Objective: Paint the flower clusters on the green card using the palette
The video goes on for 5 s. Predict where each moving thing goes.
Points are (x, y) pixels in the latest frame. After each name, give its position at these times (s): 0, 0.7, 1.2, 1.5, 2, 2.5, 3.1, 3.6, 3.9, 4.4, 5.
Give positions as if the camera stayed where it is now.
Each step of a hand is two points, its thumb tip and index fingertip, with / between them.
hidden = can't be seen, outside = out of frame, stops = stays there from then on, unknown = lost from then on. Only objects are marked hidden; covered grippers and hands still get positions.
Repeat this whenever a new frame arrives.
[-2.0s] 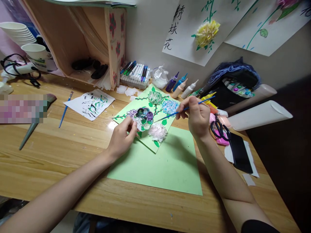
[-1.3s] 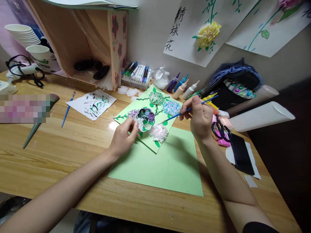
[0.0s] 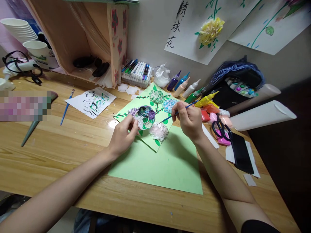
thin blue paintbrush: (182, 110) (182, 110) (184, 113) (181, 115) (194, 107) (182, 110) stops
left hand: (138, 121)/(136, 129) (138, 121)/(136, 129) (138, 122)/(136, 129) (138, 122)/(136, 130) (134, 117)/(133, 124) stops
right hand: (178, 103)/(172, 117) (180, 101)/(173, 116) (193, 101)/(178, 115) (186, 106)/(172, 119) (195, 97)/(185, 112) (176, 104)/(175, 119) (179, 103)/(177, 118) (175, 105)/(175, 120) stops

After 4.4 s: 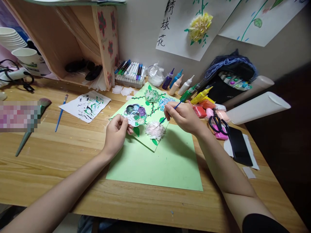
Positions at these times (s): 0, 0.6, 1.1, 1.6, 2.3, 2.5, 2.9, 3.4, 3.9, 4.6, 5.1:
thin blue paintbrush: (174, 109) (174, 110) (177, 108) (175, 109) (175, 108) (184, 104) (171, 114) (185, 105) (176, 107) (176, 107) (173, 114)
right hand: (165, 105)/(168, 119) (166, 105)/(169, 119) (170, 102)/(171, 117) (166, 104)/(169, 118) (167, 104)/(169, 118) (176, 99)/(173, 114) (171, 105)/(165, 119) (189, 92)/(178, 110) (172, 99)/(171, 115) (173, 100)/(170, 115) (175, 106)/(166, 120)

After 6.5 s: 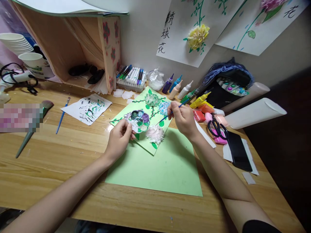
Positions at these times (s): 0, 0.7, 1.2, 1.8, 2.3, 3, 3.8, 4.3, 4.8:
thin blue paintbrush: (175, 111) (176, 111) (175, 110) (176, 110) (184, 110) (174, 117) (172, 113) (171, 113) (180, 114)
right hand: (172, 102)/(169, 116) (174, 102)/(170, 116) (172, 102)/(169, 116) (173, 102)/(169, 116) (187, 100)/(175, 115) (177, 108)/(168, 122) (167, 107)/(167, 121) (168, 107)/(166, 119) (184, 106)/(172, 118)

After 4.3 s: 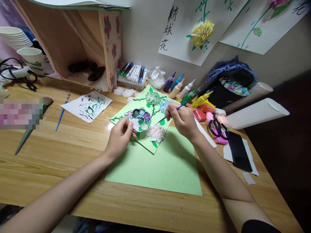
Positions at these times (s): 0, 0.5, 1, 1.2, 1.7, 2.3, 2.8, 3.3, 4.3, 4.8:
thin blue paintbrush: (173, 112) (182, 113) (175, 117) (174, 116) (176, 112) (170, 114) (172, 114) (178, 111) (172, 114) (178, 111)
right hand: (170, 105)/(167, 118) (186, 104)/(173, 117) (175, 110)/(166, 123) (176, 108)/(167, 121) (175, 105)/(170, 119) (171, 107)/(167, 119) (172, 105)/(168, 118) (174, 104)/(170, 118) (171, 106)/(168, 118) (174, 104)/(169, 118)

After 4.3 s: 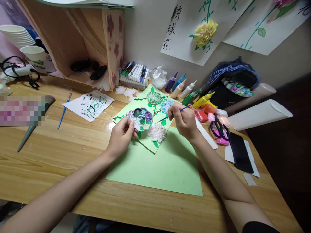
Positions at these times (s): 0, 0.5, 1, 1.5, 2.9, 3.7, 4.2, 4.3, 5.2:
thin blue paintbrush: (174, 114) (180, 111) (176, 113) (179, 120) (170, 118) (171, 115) (172, 114) (171, 114) (185, 121)
right hand: (174, 106)/(170, 118) (176, 104)/(171, 118) (178, 105)/(172, 118) (184, 114)/(172, 126) (170, 111)/(166, 122) (172, 108)/(168, 120) (173, 106)/(168, 118) (172, 106)/(168, 118) (192, 115)/(176, 125)

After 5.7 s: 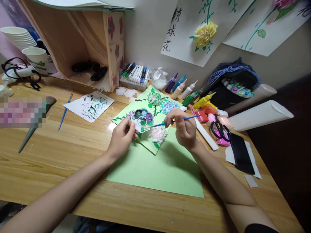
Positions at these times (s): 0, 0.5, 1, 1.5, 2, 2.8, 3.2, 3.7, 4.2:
thin blue paintbrush: (175, 122) (183, 116) (178, 110) (178, 109) (179, 109) (185, 114) (180, 119) (187, 108) (182, 110)
right hand: (179, 115)/(169, 127) (191, 108)/(177, 120) (181, 100)/(174, 113) (181, 99)/(173, 112) (185, 96)/(175, 110) (196, 105)/(181, 118) (184, 115)/(171, 126) (191, 100)/(180, 114) (182, 103)/(174, 116)

